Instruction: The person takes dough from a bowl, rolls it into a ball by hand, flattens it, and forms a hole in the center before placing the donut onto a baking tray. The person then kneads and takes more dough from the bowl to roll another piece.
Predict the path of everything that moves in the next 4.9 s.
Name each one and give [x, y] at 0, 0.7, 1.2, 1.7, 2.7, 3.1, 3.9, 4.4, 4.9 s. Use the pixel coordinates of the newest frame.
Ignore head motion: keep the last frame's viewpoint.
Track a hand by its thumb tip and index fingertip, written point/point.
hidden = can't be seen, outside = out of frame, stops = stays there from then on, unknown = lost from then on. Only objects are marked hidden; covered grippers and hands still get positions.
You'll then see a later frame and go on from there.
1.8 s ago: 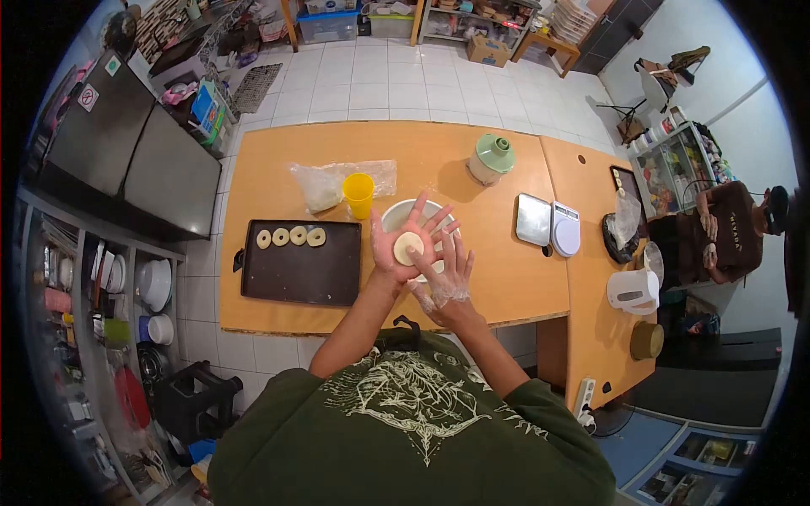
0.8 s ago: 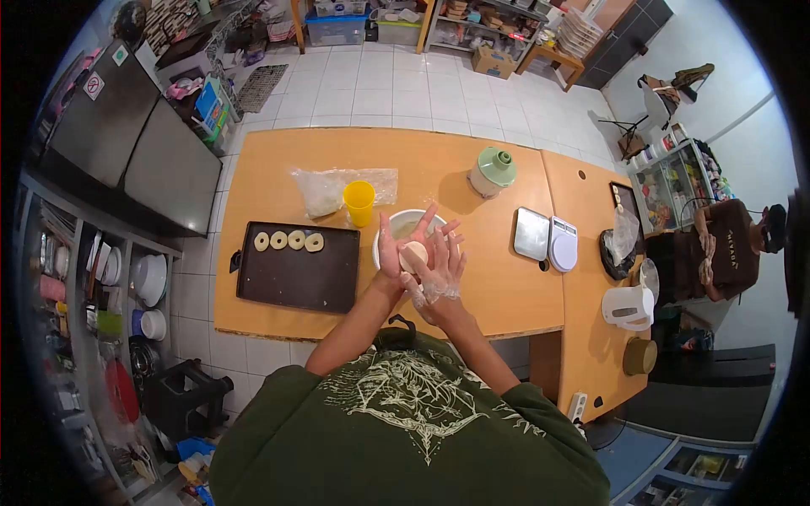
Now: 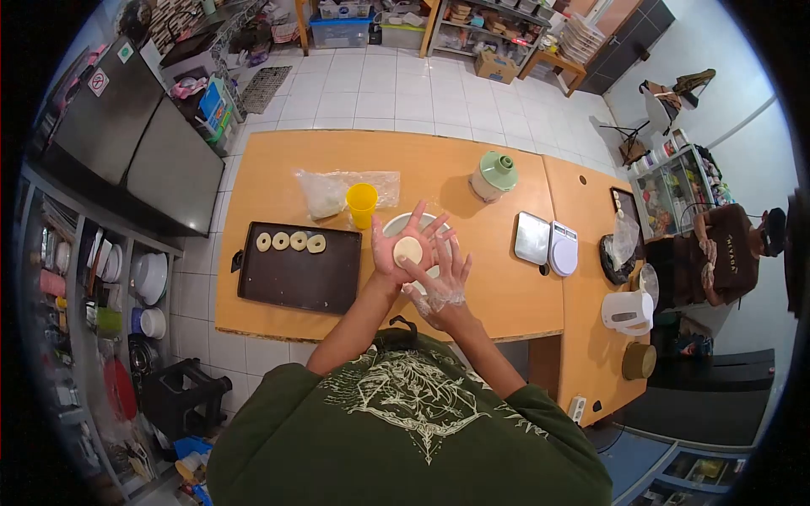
right hand: [408, 284]/[403, 259] [405, 277]/[408, 248] [409, 274]/[418, 240] [411, 281]/[415, 252] [403, 279]/[409, 246] [400, 283]/[402, 251] [409, 281]/[424, 242] [408, 277]/[418, 243] [413, 283]/[419, 253]

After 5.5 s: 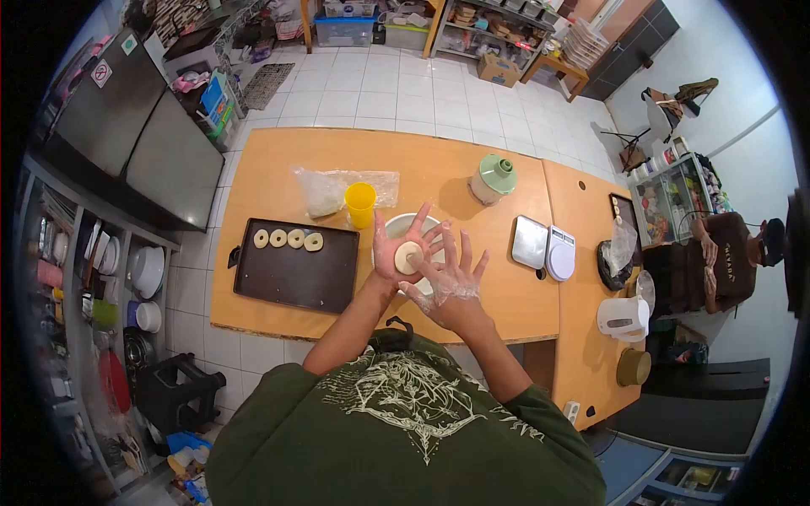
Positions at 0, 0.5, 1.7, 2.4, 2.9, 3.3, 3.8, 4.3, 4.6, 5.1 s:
right hand: [405, 286]/[417, 258] [401, 293]/[423, 246] [385, 292]/[406, 240] [395, 282]/[407, 246] [412, 264]/[417, 247] [419, 259]/[427, 247] [421, 254]/[428, 240] [411, 279]/[418, 258] [403, 282]/[417, 250] [404, 287]/[411, 255]

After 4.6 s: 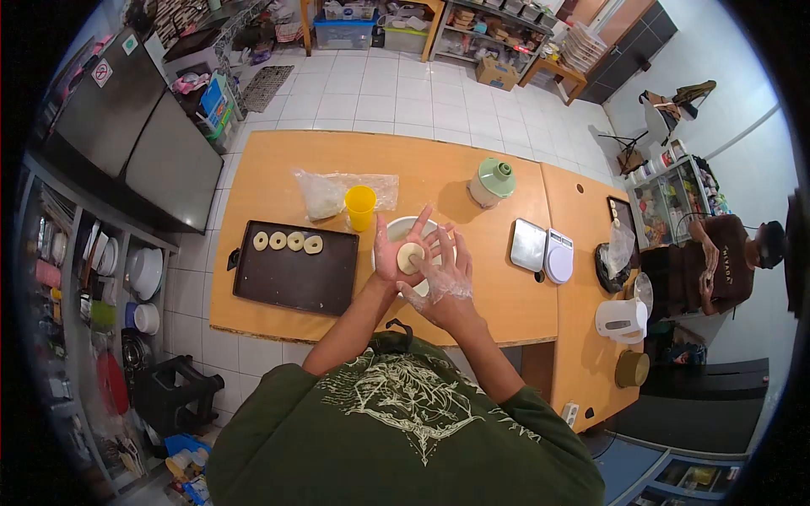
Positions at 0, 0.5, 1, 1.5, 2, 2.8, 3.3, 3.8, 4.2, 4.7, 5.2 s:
small dough piece shaped into a donut: [410, 258] [405, 260] [404, 255] [404, 256] [402, 249] [405, 256] [409, 258] [411, 260] [423, 247] stops
left hand: [376, 211]/[435, 205] [372, 213]/[427, 207] [369, 213]/[422, 206] [370, 211]/[421, 206] [374, 212]/[431, 207] [375, 211]/[432, 205] [383, 211]/[439, 210] [384, 214]/[435, 216] [402, 219]/[426, 227] [415, 238]/[416, 237] [412, 240]/[417, 239]
right hand: [404, 284]/[418, 253] [405, 289]/[412, 257] [403, 287]/[410, 256] [403, 284]/[412, 255] [403, 284]/[411, 246] [404, 285]/[411, 254] [417, 272]/[419, 256] [420, 262]/[429, 246] [432, 246]/[436, 238] [433, 239]/[433, 230] [431, 240]/[423, 235]

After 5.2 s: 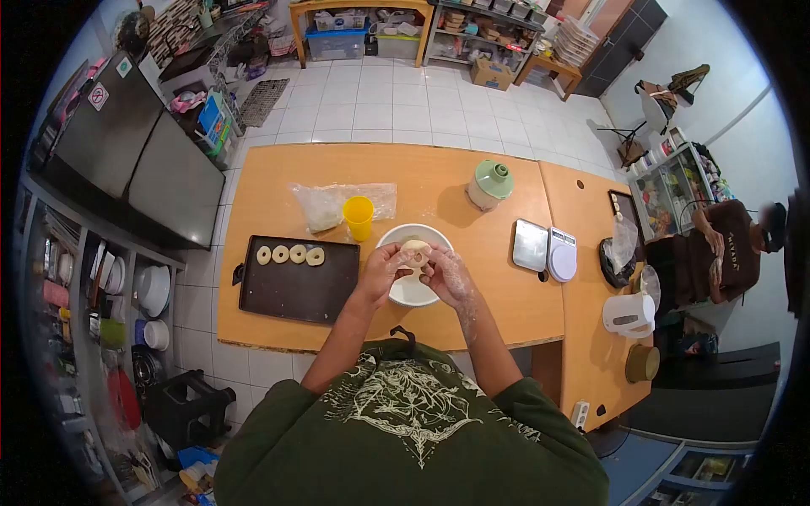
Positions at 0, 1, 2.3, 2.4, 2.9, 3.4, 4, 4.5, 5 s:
left hand: [408, 248]/[413, 246] [403, 244]/[410, 243] [403, 249]/[408, 246] [405, 250]/[409, 249] [414, 261]/[413, 252] [401, 249]/[401, 231] [405, 255]/[406, 240] [406, 255]/[404, 237] [410, 248]/[412, 250]

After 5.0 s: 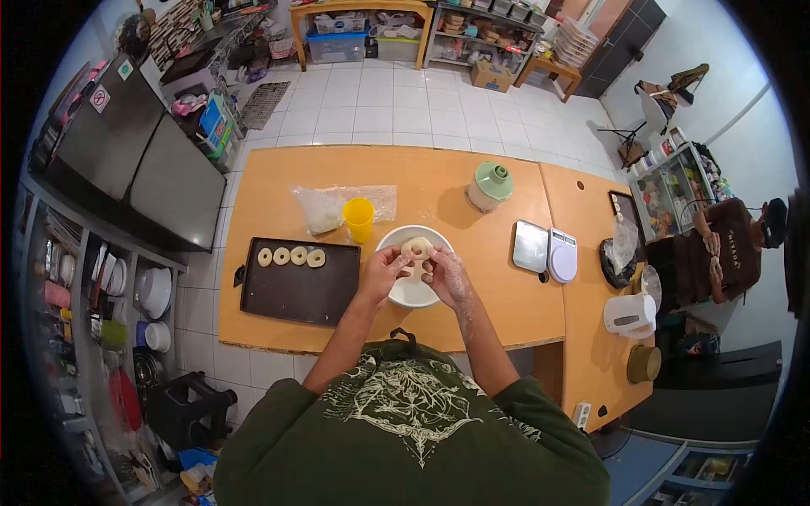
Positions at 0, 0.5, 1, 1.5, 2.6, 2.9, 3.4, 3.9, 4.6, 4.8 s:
small dough piece shaped into a donut: [418, 249] [419, 253] [419, 251] [419, 253] [400, 258] [392, 260] [363, 267] [325, 268] [332, 263] [334, 261]
left hand: [410, 249]/[412, 250] [411, 257]/[413, 254] [410, 254]/[410, 251] [405, 250]/[409, 247] [391, 250]/[392, 246] [382, 253]/[384, 250] [350, 261]/[352, 258] [318, 264]/[318, 260] [327, 267]/[327, 255] [328, 264]/[327, 252]
right hand: [433, 245]/[428, 245] [428, 250]/[421, 248] [433, 250]/[426, 249] [430, 247]/[423, 244] [408, 253]/[406, 252] [400, 253]/[398, 253] [369, 259]/[367, 259] [328, 259]/[327, 262] [334, 258]/[337, 256] [337, 259]/[340, 255]

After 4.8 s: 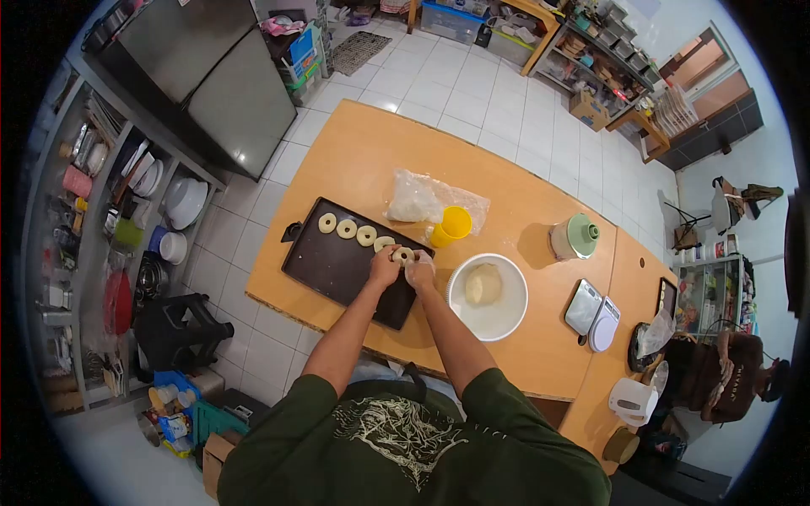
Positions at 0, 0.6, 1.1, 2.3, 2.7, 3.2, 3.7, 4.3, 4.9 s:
left hand: [396, 258]/[399, 244] [399, 259]/[397, 241] [400, 266]/[400, 260] [478, 293]/[483, 272] [457, 282]/[456, 264] stops
right hand: [407, 255]/[410, 250] [409, 255]/[412, 243] [408, 263]/[416, 248] [474, 289]/[494, 264] [473, 297]/[493, 270] [462, 305]/[467, 276] [465, 298]/[471, 282] [468, 291]/[467, 278] [459, 312]/[467, 279]

